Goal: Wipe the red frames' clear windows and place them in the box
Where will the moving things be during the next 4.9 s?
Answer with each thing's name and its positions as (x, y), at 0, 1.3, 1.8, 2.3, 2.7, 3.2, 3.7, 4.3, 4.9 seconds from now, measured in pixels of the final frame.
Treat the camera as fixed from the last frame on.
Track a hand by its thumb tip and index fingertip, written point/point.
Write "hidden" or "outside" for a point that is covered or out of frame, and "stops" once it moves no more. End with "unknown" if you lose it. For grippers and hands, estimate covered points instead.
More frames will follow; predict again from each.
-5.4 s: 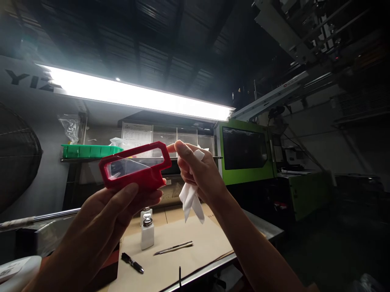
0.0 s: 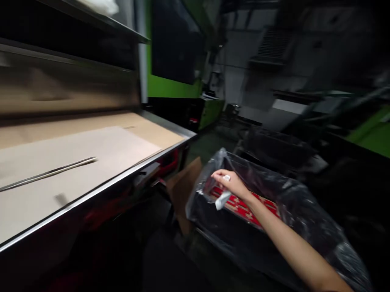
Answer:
white wiping cloth: (222, 199) hidden (129, 230) hidden hidden hidden hidden hidden hidden
right hand: (213, 178)/(212, 181) (226, 191)/(226, 184) unknown

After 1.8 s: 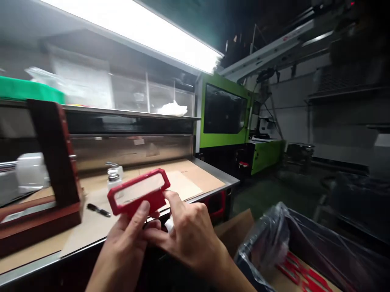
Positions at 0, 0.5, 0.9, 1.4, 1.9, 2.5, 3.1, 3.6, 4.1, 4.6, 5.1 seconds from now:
red frame with clear window: (140, 195) (11, 95) outside outside (13, 72) outside outside hidden hidden hidden hidden
white wiping cloth: (169, 224) (154, 154) (133, 147) (120, 145) (104, 149) (123, 145) (105, 146) (83, 127) (88, 129) (98, 135) (91, 139)
left hand: (152, 201)/(154, 201) (41, 132)/(65, 136) (28, 125)/(59, 143) (15, 106)/(64, 128) (31, 102)/(88, 111) (2, 104)/(46, 114) outside/(46, 100) unknown
right hand: (140, 229)/(160, 198) (110, 65)/(126, 77) (61, 47)/(96, 73) (62, 54)/(77, 72) (59, 122)/(50, 130) (50, 52)/(67, 72) (36, 34)/(63, 60) (39, 26)/(63, 37) (42, 33)/(74, 48) (46, 60)/(84, 75) (37, 63)/(59, 70)

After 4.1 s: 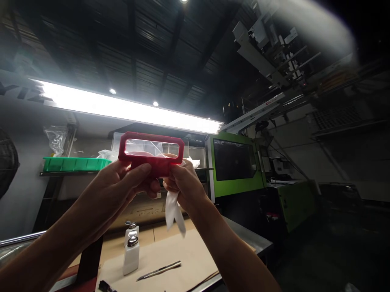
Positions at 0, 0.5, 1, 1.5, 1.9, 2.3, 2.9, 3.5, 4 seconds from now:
red frame with clear window: (151, 152) (148, 159) (145, 162) (144, 164) (123, 168) (140, 174) (145, 183) (150, 199) (140, 222)
white wiping cloth: (174, 211) (172, 211) (168, 214) (168, 217) (163, 245) (157, 274) (166, 220) (198, 239) (175, 274)
left hand: (156, 167)/(161, 164) (152, 172)/(156, 169) (149, 175)/(150, 170) (149, 175)/(150, 170) (132, 178)/(135, 177) (145, 183)/(143, 180) (147, 180)/(148, 190) (156, 197)/(151, 202) (137, 219)/(139, 233)
right hand: (164, 172)/(172, 173) (158, 177)/(168, 178) (154, 178)/(158, 178) (153, 177)/(162, 179) (123, 281)/outside (127, 273)/(122, 280) (169, 209)/(171, 179) (165, 229)/(167, 194) (173, 213)/(162, 215)

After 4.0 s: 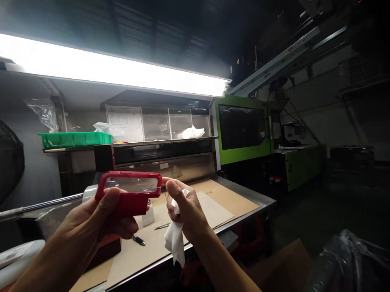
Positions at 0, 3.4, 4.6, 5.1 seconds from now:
red frame with clear window: hidden hidden outside (219, 249)
white wiping cloth: (175, 238) hidden hidden (249, 274)

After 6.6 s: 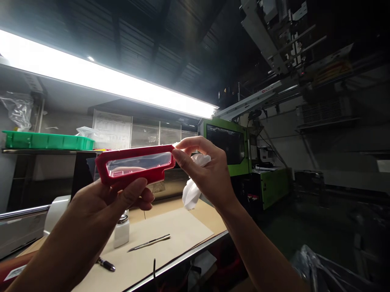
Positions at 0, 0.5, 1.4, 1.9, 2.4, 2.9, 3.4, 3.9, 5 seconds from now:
red frame with clear window: (136, 166) (137, 165) (132, 159) (141, 158) (145, 158) (145, 156) (147, 157) (148, 157) (141, 141)
white wiping cloth: (192, 192) (190, 168) (164, 211) (179, 201) (180, 205) (177, 209) (175, 210) (174, 214) (170, 204)
left hand: (139, 187)/(138, 182) (145, 181)/(149, 180) (141, 174)/(147, 168) (141, 178)/(144, 170) (144, 173)/(154, 170) (147, 171)/(154, 167) (145, 174)/(152, 171) (148, 173)/(155, 168) (144, 162)/(149, 153)
right hand: (173, 154)/(175, 151) (167, 155)/(168, 158) (148, 194)/(134, 187) (177, 144)/(181, 167) (179, 145)/(173, 157) (180, 147)/(171, 155) (180, 149)/(176, 161) (175, 151)/(174, 163) (184, 129)/(175, 144)

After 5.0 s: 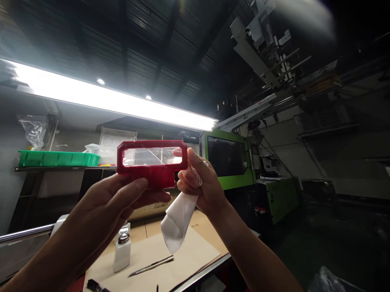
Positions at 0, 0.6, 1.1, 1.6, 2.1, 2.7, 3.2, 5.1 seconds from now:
red frame with clear window: (152, 162) (152, 165) (149, 167) (151, 168) (144, 145) (133, 154) (139, 177) hidden
white wiping cloth: (178, 221) (175, 224) (178, 230) (179, 223) (178, 207) (174, 210) (167, 226) hidden
left hand: (154, 181)/(158, 171) (153, 181)/(157, 174) (145, 183)/(151, 177) (150, 185)/(157, 180) (139, 163)/(151, 155) (131, 169)/(141, 153) (135, 191)/(143, 179) unknown
right hand: (189, 150)/(181, 163) (184, 156)/(179, 168) (182, 163)/(182, 175) (178, 165)/(177, 175) (155, 163)/(171, 171) (143, 175)/(157, 175) (147, 196)/(149, 193) unknown

